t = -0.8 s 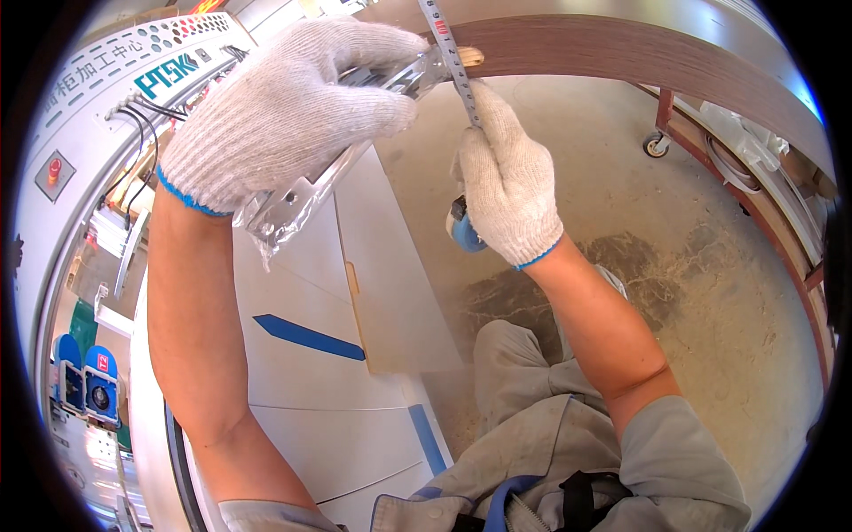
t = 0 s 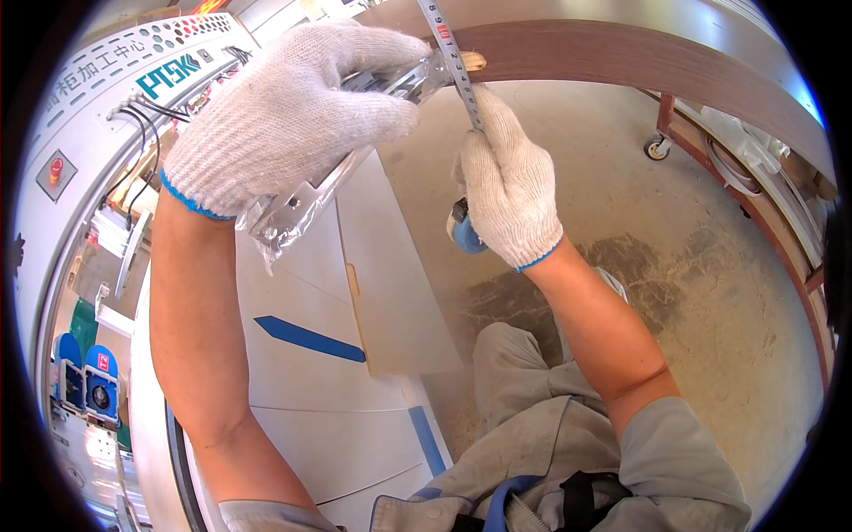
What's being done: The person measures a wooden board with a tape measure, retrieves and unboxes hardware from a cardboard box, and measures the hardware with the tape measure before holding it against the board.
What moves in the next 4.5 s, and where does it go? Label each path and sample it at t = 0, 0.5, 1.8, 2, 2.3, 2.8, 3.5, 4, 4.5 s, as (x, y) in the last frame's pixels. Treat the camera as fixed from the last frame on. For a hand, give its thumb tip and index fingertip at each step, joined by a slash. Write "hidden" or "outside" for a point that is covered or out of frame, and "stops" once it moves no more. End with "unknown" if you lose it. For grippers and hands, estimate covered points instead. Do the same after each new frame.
blue mortise lock in clear plastic bag: (328, 165) (328, 167) (328, 160) (328, 160) (330, 158) (330, 158) (343, 144) (361, 123) (356, 124)
blue tape measure: (465, 229) (465, 228) (462, 225) (462, 226) (462, 226) (462, 226) (469, 221) (498, 239) hidden
left hand: (395, 117)/(417, 69) (394, 118)/(411, 65) (397, 114)/(415, 57) (400, 112)/(415, 52) (399, 114)/(413, 58) (402, 116)/(412, 54) (394, 112)/(407, 61) (385, 124)/(403, 64) (366, 150)/(390, 71)
right hand: (474, 133)/(467, 91) (475, 135)/(468, 89) (473, 132)/(467, 89) (471, 131)/(467, 89) (471, 131)/(468, 89) (476, 130)/(470, 88) (479, 140)/(480, 87) (499, 181)/(497, 128) (509, 350)/(500, 340)

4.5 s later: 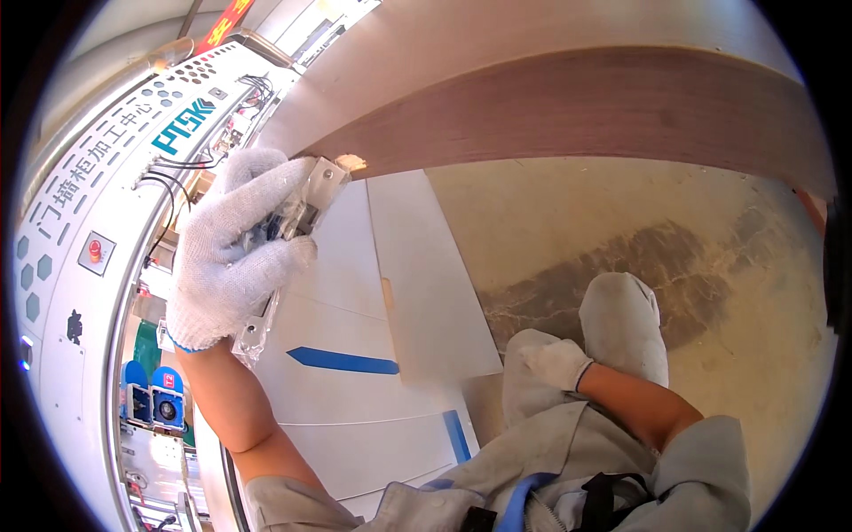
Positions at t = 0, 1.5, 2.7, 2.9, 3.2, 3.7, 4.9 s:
blue mortise lock in clear plastic bag: (284, 239) (239, 149) (246, 155) stops
left hand: (299, 258)/(304, 171) (202, 99)/(263, 50) (195, 112)/(257, 54) stops
right hand: (531, 362)/(523, 351) (554, 365)/(563, 356) stops

